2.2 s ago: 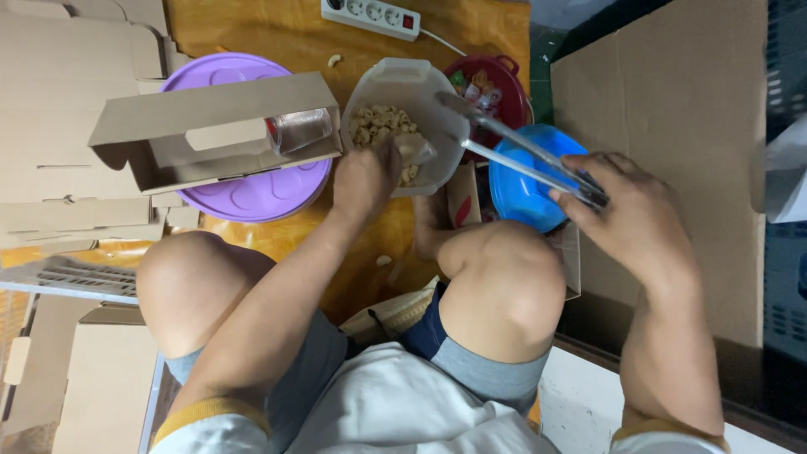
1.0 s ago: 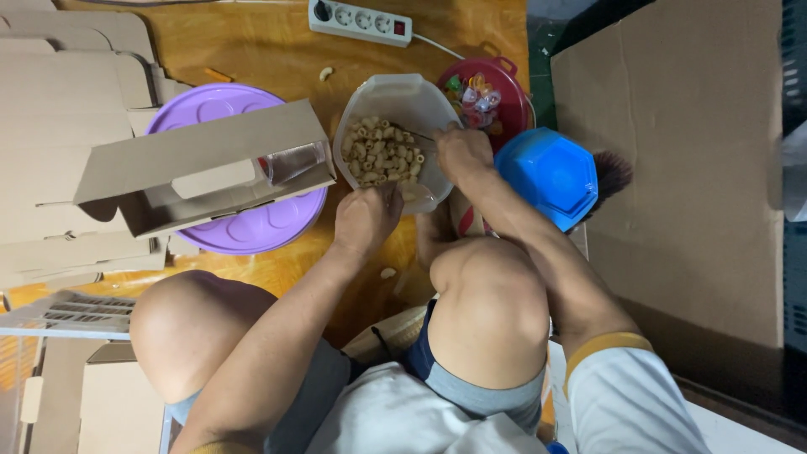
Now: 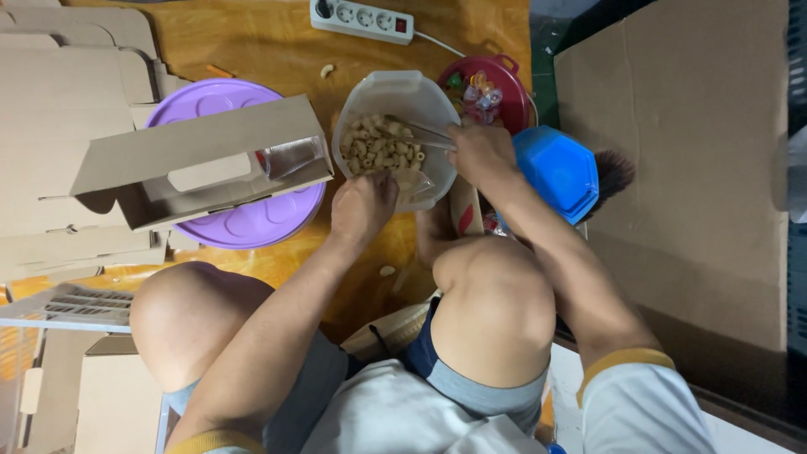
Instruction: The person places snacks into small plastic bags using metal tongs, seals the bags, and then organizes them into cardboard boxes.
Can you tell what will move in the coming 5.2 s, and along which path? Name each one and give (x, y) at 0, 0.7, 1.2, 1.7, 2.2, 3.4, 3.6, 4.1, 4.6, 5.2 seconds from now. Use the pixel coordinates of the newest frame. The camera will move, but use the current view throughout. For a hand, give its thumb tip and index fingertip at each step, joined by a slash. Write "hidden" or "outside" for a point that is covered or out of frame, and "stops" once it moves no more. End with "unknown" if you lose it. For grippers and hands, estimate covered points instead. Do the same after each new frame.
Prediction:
metal tongs: (429, 136) (491, 201) (446, 155) (405, 136) (403, 137) (412, 137) (409, 134) (473, 154) (488, 202) (487, 197)
right hand: (450, 149)/(451, 137) (539, 239)/(538, 203) (483, 183)/(484, 155) (420, 150)/(429, 130) (426, 152)/(427, 133) (431, 150)/(431, 136) (432, 151)/(436, 134) (523, 186)/(518, 159) (534, 233)/(523, 207) (532, 228)/(523, 197)

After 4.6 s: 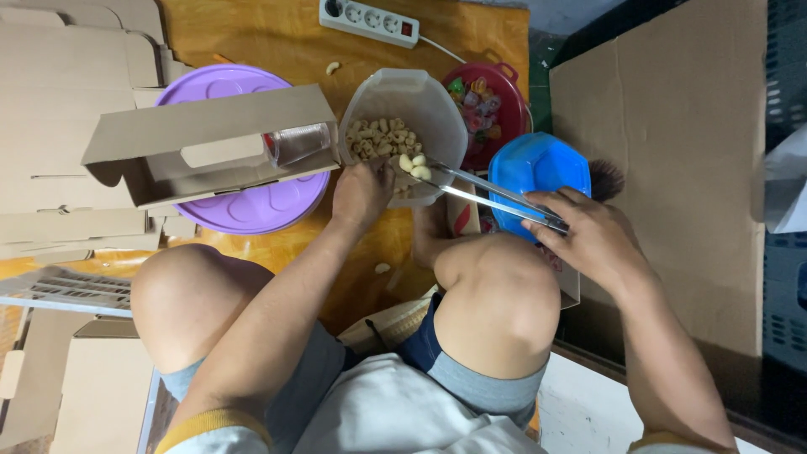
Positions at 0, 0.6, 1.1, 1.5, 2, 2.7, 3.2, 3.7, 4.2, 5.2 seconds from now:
metal tongs: (488, 194) (488, 190) (490, 189) (490, 187) (479, 158) (422, 142) (418, 140) stops
left hand: (386, 169)/(385, 167) (383, 164)/(384, 163) (385, 163)/(387, 167) (385, 161)/(389, 158) (393, 182)/(383, 181) (392, 193)/(388, 196) (388, 188)/(385, 190) (386, 186)/(385, 191) (386, 185)/(384, 187) (383, 177)/(380, 180)
right hand: (532, 225)/(522, 200) (530, 221)/(522, 190) (533, 224)/(529, 187) (534, 224)/(531, 187) (511, 192)/(514, 163) (442, 153)/(447, 142) (435, 155)/(434, 142) (437, 152)/(438, 139) (436, 146)/(435, 141) (439, 152)/(439, 136)

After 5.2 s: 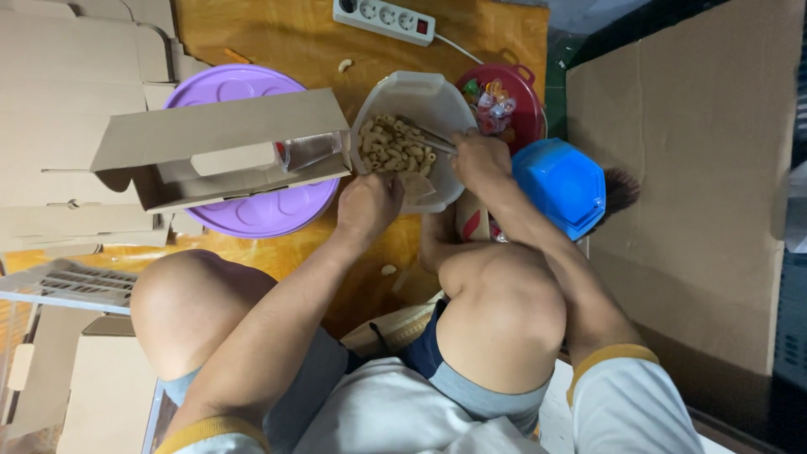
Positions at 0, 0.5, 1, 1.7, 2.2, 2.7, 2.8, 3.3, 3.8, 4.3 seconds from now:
metal tongs: (432, 139) (484, 147) (492, 202) (436, 142) (425, 141) (445, 145) (461, 150) (505, 195) (434, 157) (421, 149)
right hand: (454, 157)/(454, 140) (527, 188)/(527, 161) (537, 242)/(531, 210) (455, 160)/(460, 138) (440, 156)/(445, 141) (464, 161)/(468, 143) (490, 175)/(488, 152) (547, 231)/(546, 198) (448, 174)/(447, 158) (443, 167)/(441, 152)

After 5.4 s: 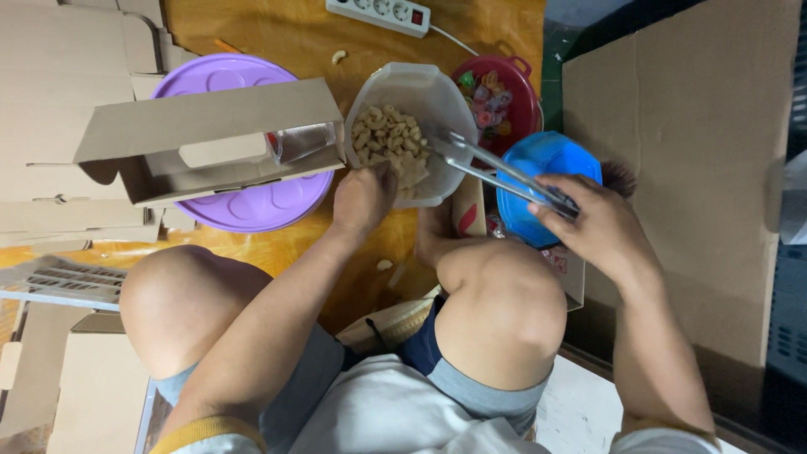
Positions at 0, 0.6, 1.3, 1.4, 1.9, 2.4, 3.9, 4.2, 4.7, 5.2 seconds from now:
metal tongs: (502, 175) (426, 142) (433, 143) (438, 142) (502, 172) (507, 194) (422, 141) (425, 136) (474, 146) (497, 198)
right hand: (538, 211)/(537, 179) (446, 149)/(452, 144) (459, 148)/(455, 142) (457, 153)/(461, 136) (547, 210)/(543, 176) (544, 228)/(538, 191) (452, 146)/(446, 142) (456, 145)/(451, 145) (505, 170)/(500, 150) (543, 230)/(536, 194)

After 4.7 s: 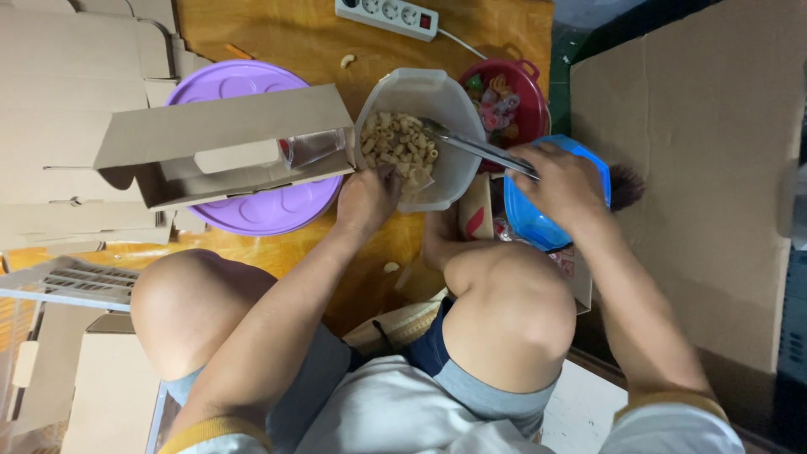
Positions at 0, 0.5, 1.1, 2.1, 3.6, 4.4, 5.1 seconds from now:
metal tongs: (482, 150) (505, 202) (430, 137) (418, 136) (530, 176) (441, 69) (371, 40)
small clear plastic snack bag: (412, 178) (412, 178) (414, 185) (414, 183) (422, 170) (435, 188) (367, 186)
left hand: (396, 178)/(394, 176) (399, 169)/(394, 182) (401, 185)/(400, 182) (398, 184)/(400, 180) (407, 168)/(412, 168) (435, 186)/(447, 147) (376, 178)/(365, 132)
right hand: (513, 174)/(508, 154) (551, 234)/(544, 199) (454, 152)/(461, 134) (434, 152)/(440, 139) (561, 214)/(561, 183) (449, 143)/(456, 140) (397, 150)/(404, 142)

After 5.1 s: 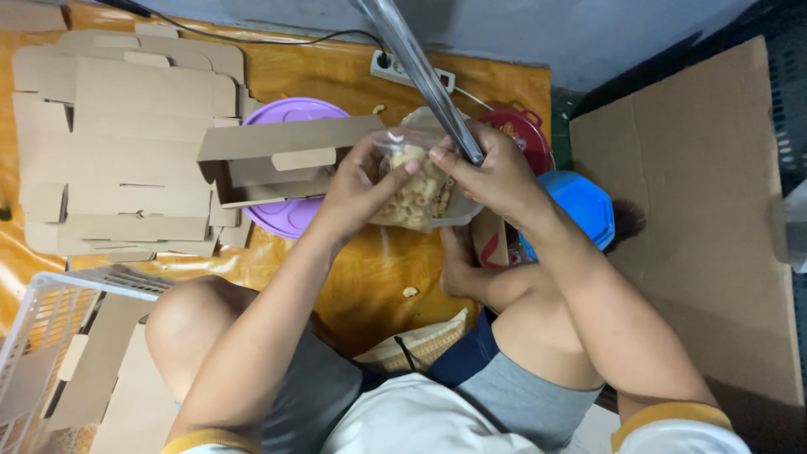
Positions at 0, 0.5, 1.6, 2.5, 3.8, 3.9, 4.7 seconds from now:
metal tongs: (419, 69) (414, 71) (430, 73) (433, 75) (416, 81) (412, 84) (569, 64)
small clear plastic snack bag: (409, 180) (403, 181) (400, 185) (396, 181) (288, 177) (290, 172) (283, 176)
left hand: (418, 170)/(409, 138) (411, 156)/(406, 143) (374, 142)/(378, 149) (370, 139)/(375, 152) (243, 178)/(249, 183) (241, 181)/(240, 174) (343, 201)/(329, 190)
right hand: (434, 151)/(439, 148) (432, 149)/(437, 149) (438, 149)/(447, 152) (436, 147)/(442, 147) (439, 149)/(449, 155) (436, 150)/(446, 157) (570, 75)/(544, 94)

